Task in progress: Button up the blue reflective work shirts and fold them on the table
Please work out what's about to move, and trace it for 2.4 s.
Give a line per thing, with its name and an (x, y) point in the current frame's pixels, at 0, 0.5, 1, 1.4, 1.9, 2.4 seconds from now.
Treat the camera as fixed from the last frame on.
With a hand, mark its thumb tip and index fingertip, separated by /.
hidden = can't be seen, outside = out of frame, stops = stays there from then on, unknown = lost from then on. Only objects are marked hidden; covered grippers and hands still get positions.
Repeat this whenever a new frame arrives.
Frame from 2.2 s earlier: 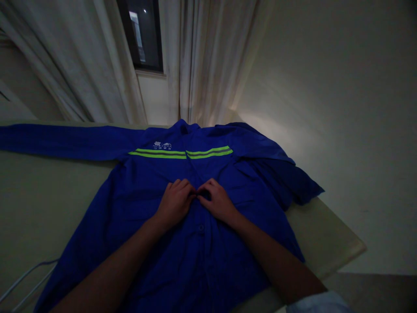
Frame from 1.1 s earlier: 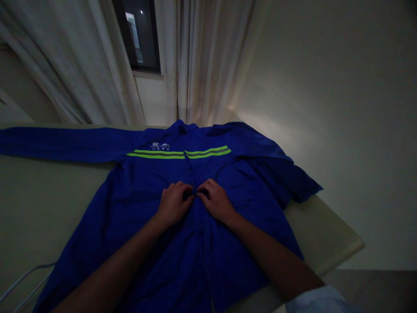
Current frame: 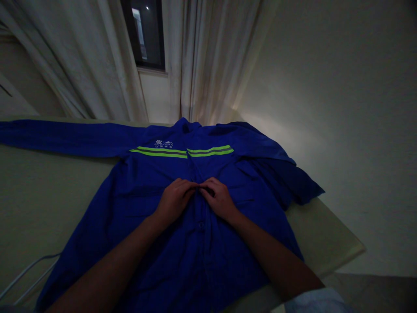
right hand: (200, 189)/(196, 188) (199, 190)/(197, 189) (200, 188)/(199, 188) (200, 188)/(201, 188) (199, 186)/(199, 189) (206, 179)/(206, 175)

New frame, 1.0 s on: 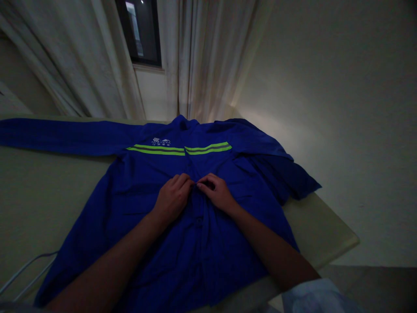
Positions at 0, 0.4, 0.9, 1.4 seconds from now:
right hand: (198, 185)/(197, 185) (198, 184)/(199, 185) (197, 183)/(197, 186) (204, 176)/(204, 172)

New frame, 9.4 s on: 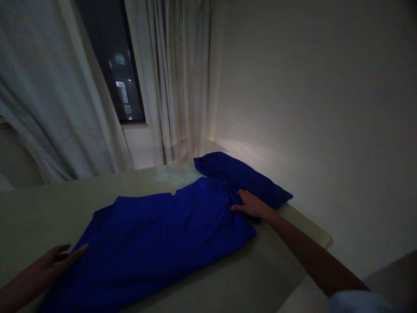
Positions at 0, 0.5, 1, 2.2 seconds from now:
blue work shirt with narrow reflective stripes: (160, 239) (165, 237) (167, 231) (167, 239)
right hand: (230, 211)/(232, 199) (199, 200)/(198, 184) (192, 186)/(193, 184) (178, 191)/(175, 190)

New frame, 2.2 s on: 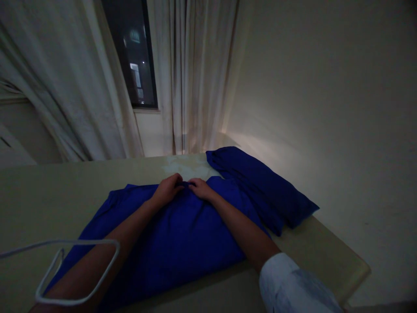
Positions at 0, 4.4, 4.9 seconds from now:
blue work shirt with narrow reflective stripes: (175, 237) (129, 193) (103, 193)
left hand: (182, 187)/(183, 182) (112, 161)/(113, 160) (173, 204)/(172, 177)
right hand: (188, 186)/(185, 184) (248, 269)/(238, 252) (247, 271)/(240, 256)

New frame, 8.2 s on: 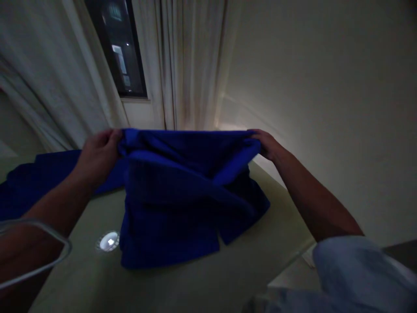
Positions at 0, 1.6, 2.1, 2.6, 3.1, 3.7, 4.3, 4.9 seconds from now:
blue work shirt with wide reflective stripes: (189, 191) (188, 217) (187, 216) (193, 222) (185, 217) (187, 219) (191, 225) (188, 227)
right hand: (248, 136)/(246, 133) (212, 189)/(212, 176) (231, 157)/(226, 153) (262, 162)/(260, 158) (194, 146)/(192, 144) (186, 184)/(181, 175) (204, 213)/(196, 196) (192, 227)/(195, 219)

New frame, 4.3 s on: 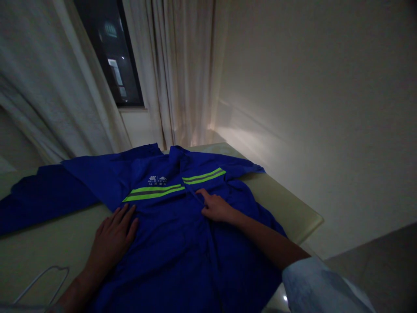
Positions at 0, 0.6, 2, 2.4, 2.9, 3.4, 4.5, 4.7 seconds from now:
blue work shirt with wide reflective stripes: (192, 224) (190, 227) (191, 211) (191, 218) stops
left hand: (136, 220)/(134, 207) (136, 217)/(140, 207) (194, 203)/(194, 210) (192, 203)/(193, 209) (193, 202)/(194, 208) (193, 203)/(193, 208) (196, 204)/(195, 206) (194, 202)/(192, 207)
right hand: (204, 212)/(195, 196) (193, 227)/(195, 218) (196, 215)/(196, 214) (194, 214)/(195, 216) (193, 215)/(198, 215) (192, 213)/(199, 214) (198, 223)/(198, 222) (198, 228)/(198, 223)

